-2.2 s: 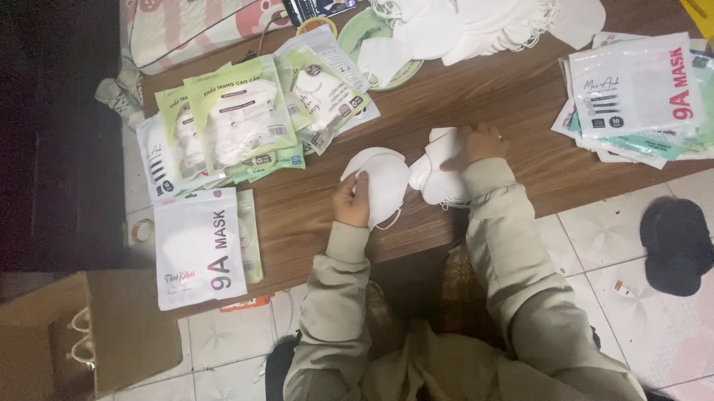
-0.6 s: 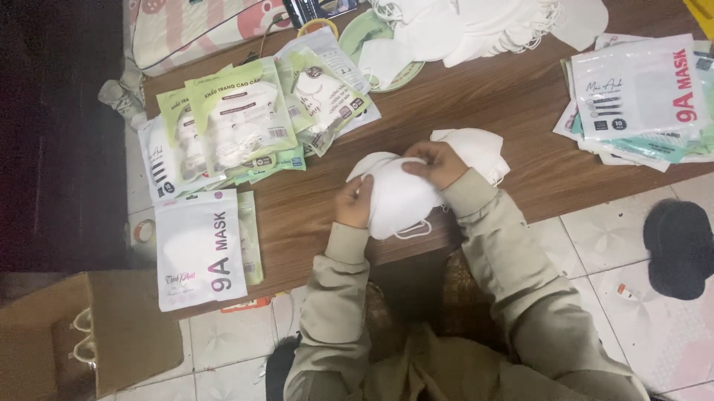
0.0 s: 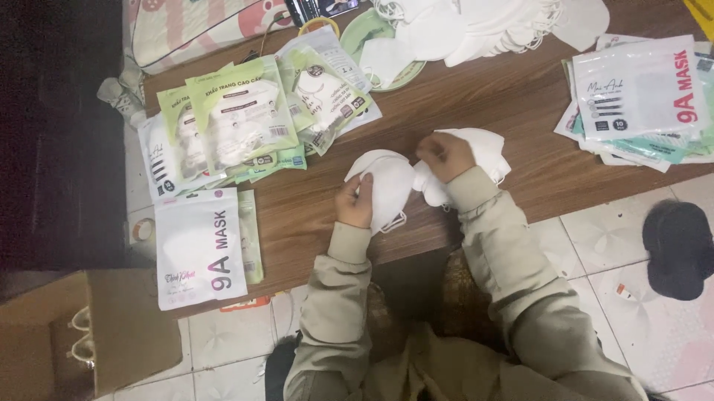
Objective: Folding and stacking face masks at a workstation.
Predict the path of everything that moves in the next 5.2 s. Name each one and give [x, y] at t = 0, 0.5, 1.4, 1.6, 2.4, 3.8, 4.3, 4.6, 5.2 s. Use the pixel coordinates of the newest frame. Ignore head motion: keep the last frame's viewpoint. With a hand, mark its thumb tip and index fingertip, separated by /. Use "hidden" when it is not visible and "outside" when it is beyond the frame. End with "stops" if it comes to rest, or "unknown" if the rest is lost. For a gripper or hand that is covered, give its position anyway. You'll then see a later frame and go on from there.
stack of white face masks: [378, 187] [379, 187] [378, 187] [378, 186] [378, 186] [346, 173] [372, 173] [378, 176] [384, 188]
white folded face mask: [387, 192] [388, 191] [387, 191] [387, 191] [387, 191] [351, 174] hidden hidden hidden
white folded face mask: [476, 150] [476, 150] [438, 173] [435, 176] [427, 194] [411, 171] [389, 204] [390, 208] [379, 196]
left hand: [370, 175]/[374, 171] [372, 173]/[375, 169] [370, 173]/[373, 169] [370, 174]/[374, 170] [371, 175]/[372, 170] [345, 170]/[340, 166] [372, 176]/[372, 173] [382, 180]/[383, 176] [376, 180]/[377, 176]
right hand: [418, 151]/[419, 143] [442, 162]/[463, 129] [451, 147]/[451, 138] [442, 146]/[441, 138] [437, 165]/[436, 156] [439, 137]/[439, 130] [401, 167]/[400, 165] [395, 169]/[395, 168] [444, 160]/[467, 122]

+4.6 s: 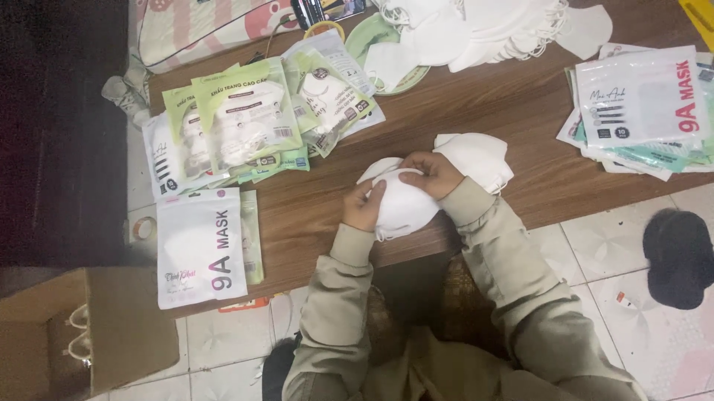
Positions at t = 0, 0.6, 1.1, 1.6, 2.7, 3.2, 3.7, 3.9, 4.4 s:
stack of white face masks: [382, 178] [387, 191] [387, 189] [387, 188] [386, 189] [386, 189] [368, 180] [368, 174] [380, 173]
white folded face mask: [404, 204] [394, 195] [395, 193] [394, 192] [394, 193] [394, 193] [373, 184] hidden hidden
white folded face mask: [477, 157] [477, 157] [477, 157] [477, 157] [477, 157] [445, 174] [435, 163] [411, 187] [398, 203]
left hand: [385, 182]/[387, 179] [379, 182]/[380, 179] [377, 177]/[382, 176] [377, 178]/[380, 176] [379, 178]/[380, 177] [378, 177]/[380, 175] [359, 173]/[359, 170] [369, 178]/[371, 176] [379, 179]/[381, 177]
right hand: [398, 172]/[398, 171] [447, 164]/[470, 127] [446, 167]/[478, 122] [449, 169]/[482, 121] [445, 166]/[467, 136] [456, 142]/[457, 134] [456, 129]/[459, 124] [422, 150]/[425, 144] [403, 166]/[404, 163]

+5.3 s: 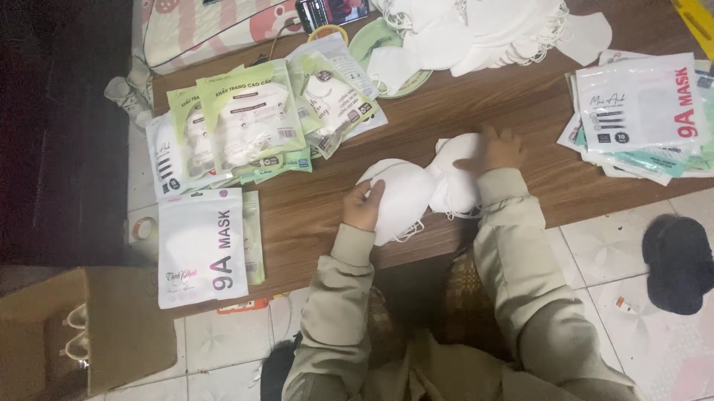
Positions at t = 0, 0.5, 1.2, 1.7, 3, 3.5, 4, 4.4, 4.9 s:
stack of white face masks: [392, 194] [392, 194] [382, 192] [378, 187] [388, 190] stops
white folded face mask: [402, 200] [401, 201] [388, 195] hidden hidden hidden hidden hidden hidden
white folded face mask: [455, 174] [450, 172] [436, 169] [403, 190] [397, 194] stops
white folded face mask: hidden hidden hidden [471, 169] [471, 169] [471, 169] [471, 169] [449, 185] [443, 149]
right hand: [456, 161]/[484, 127] [469, 141]/[472, 135] [453, 134]/[460, 129] [417, 152]/[420, 148] [409, 158]/[414, 156] [454, 165]/[472, 144] [448, 170]/[478, 135] [455, 161]/[474, 134] [474, 128]/[479, 124]

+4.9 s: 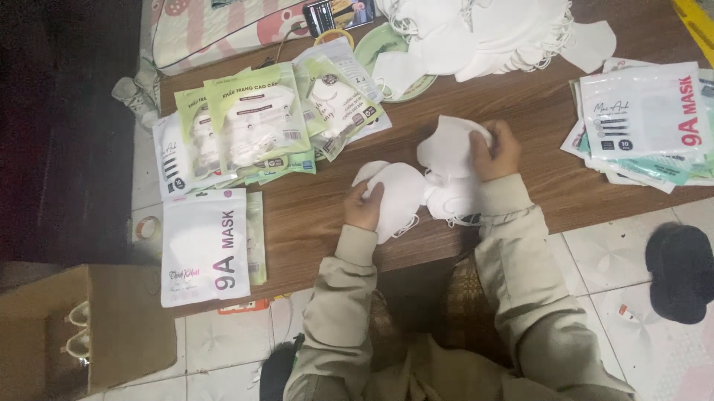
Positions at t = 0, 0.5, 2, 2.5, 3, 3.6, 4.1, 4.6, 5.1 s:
stack of white face masks: [390, 197] [374, 189] [385, 194] [384, 193] [384, 193] [384, 193] [384, 193] [375, 186] [379, 190]
white folded face mask: [451, 149] [425, 189] [400, 196] [390, 196] [389, 198] [388, 200] [388, 200] [373, 191] [382, 193]
white folded face mask: hidden hidden [450, 188] [450, 188] [450, 188] [450, 188] [450, 188] [444, 176] [434, 229]
right hand: [478, 133]/[483, 128] [434, 159]/[433, 158] [423, 155]/[422, 155] [446, 179]/[466, 146] [448, 181]/[472, 148] [452, 182]/[470, 156] [458, 181]/[474, 155] [463, 152]/[464, 141] [426, 194]/[424, 192]

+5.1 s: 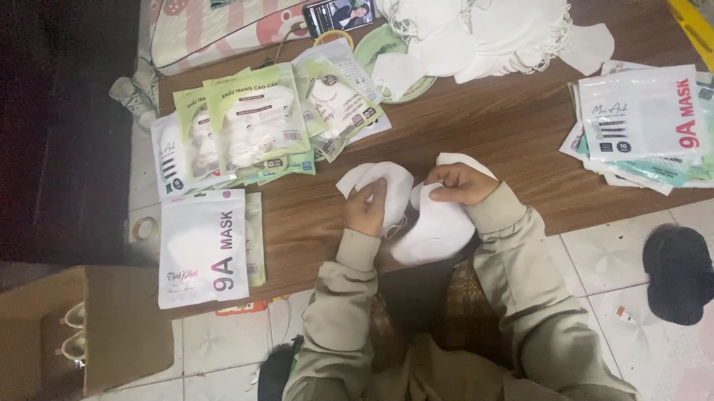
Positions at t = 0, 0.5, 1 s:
white folded face mask: [435, 228] [416, 220] [416, 203]
left hand: [384, 180]/[382, 178] [401, 193]/[401, 190] [396, 190]/[399, 188]
right hand: [427, 194]/[425, 192] [405, 190]/[406, 184] [412, 181]/[414, 173]

